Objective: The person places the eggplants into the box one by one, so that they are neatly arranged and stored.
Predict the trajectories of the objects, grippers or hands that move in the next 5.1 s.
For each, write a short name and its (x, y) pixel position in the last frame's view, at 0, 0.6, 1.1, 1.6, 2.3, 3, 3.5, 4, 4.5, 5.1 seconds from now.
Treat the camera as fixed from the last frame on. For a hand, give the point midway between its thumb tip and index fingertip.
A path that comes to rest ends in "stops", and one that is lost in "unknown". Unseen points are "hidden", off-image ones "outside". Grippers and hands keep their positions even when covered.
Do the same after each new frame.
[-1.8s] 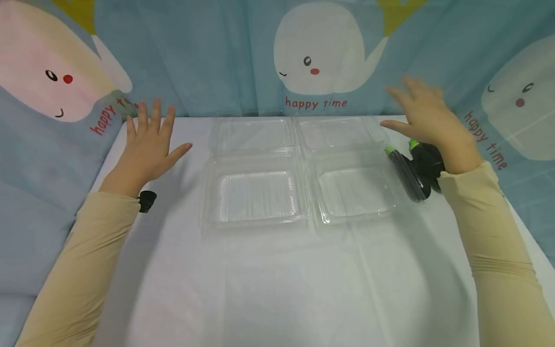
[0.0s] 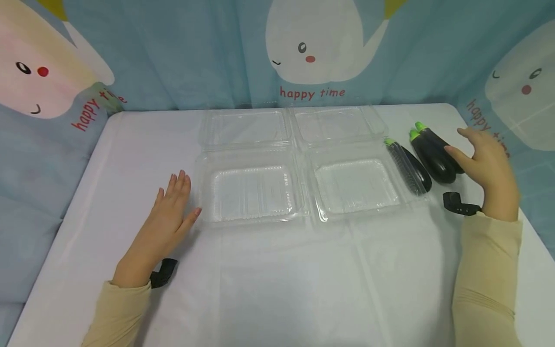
dark purple eggplant with green stem: (441, 147) (441, 147) (441, 147) (444, 145) (445, 144) (453, 141) (457, 138) (458, 127) (449, 119) (415, 122)
right hand: (453, 135) (457, 145) (454, 145) (454, 147) (456, 149) (464, 145) (469, 142) (471, 131) (462, 123) (429, 127)

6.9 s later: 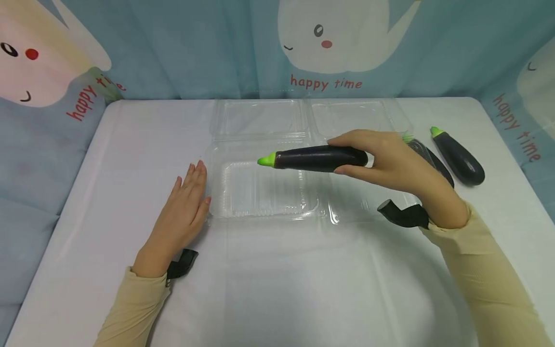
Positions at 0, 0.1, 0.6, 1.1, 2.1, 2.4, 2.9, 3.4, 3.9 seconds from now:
dark purple eggplant with green stem: (315, 159) (308, 162) (284, 184) (279, 191) (269, 203) stops
right hand: (331, 161) (323, 163) (293, 182) (286, 188) (290, 198) (292, 195) (301, 188) (323, 180) (342, 173)

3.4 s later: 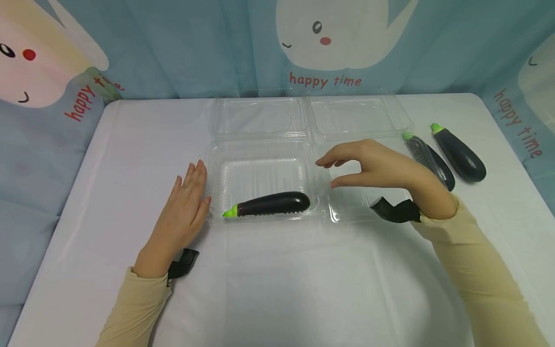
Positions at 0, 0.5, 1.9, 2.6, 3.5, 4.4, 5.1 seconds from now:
right hand: (322, 178) (342, 171) (402, 146) (417, 140) (454, 129) (467, 128) (479, 134)

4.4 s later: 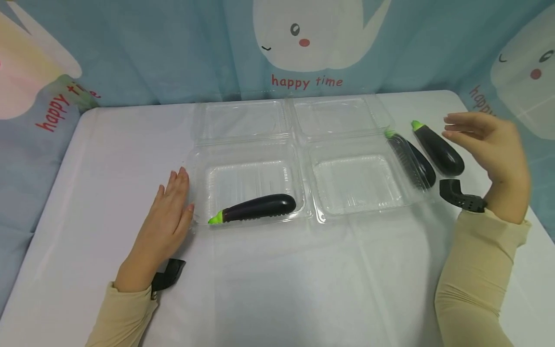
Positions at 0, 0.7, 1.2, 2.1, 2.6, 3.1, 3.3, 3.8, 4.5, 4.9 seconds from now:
right hand: (443, 124) (455, 130) (456, 134) (458, 141) (454, 141) (450, 145) stops

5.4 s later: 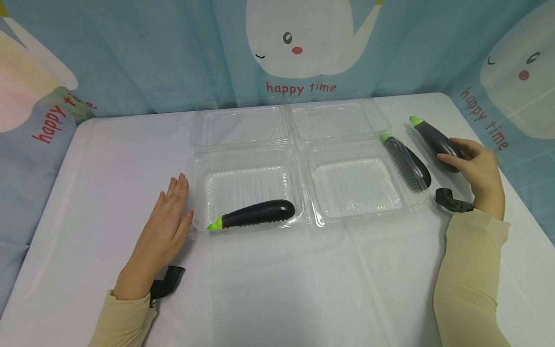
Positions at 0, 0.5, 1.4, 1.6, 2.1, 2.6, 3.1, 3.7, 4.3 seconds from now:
dark purple eggplant with green stem: (436, 143) (439, 137) (441, 123) (440, 119) (429, 117) (413, 118) (390, 121) (353, 133) (328, 145)
right hand: (442, 145) (446, 140) (450, 128) (448, 124) (438, 125) (422, 125) (400, 128) (363, 138) (338, 150)

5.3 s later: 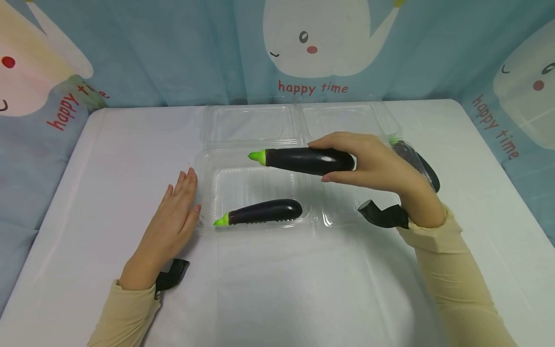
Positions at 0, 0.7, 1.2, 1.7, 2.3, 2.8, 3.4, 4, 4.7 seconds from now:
dark purple eggplant with green stem: (304, 160) (278, 172) (271, 174) (268, 177) (264, 184) (263, 189) stops
right hand: (314, 164) (284, 174) (277, 176) (273, 178) (269, 184) (270, 188) (271, 188) (280, 178) (295, 155)

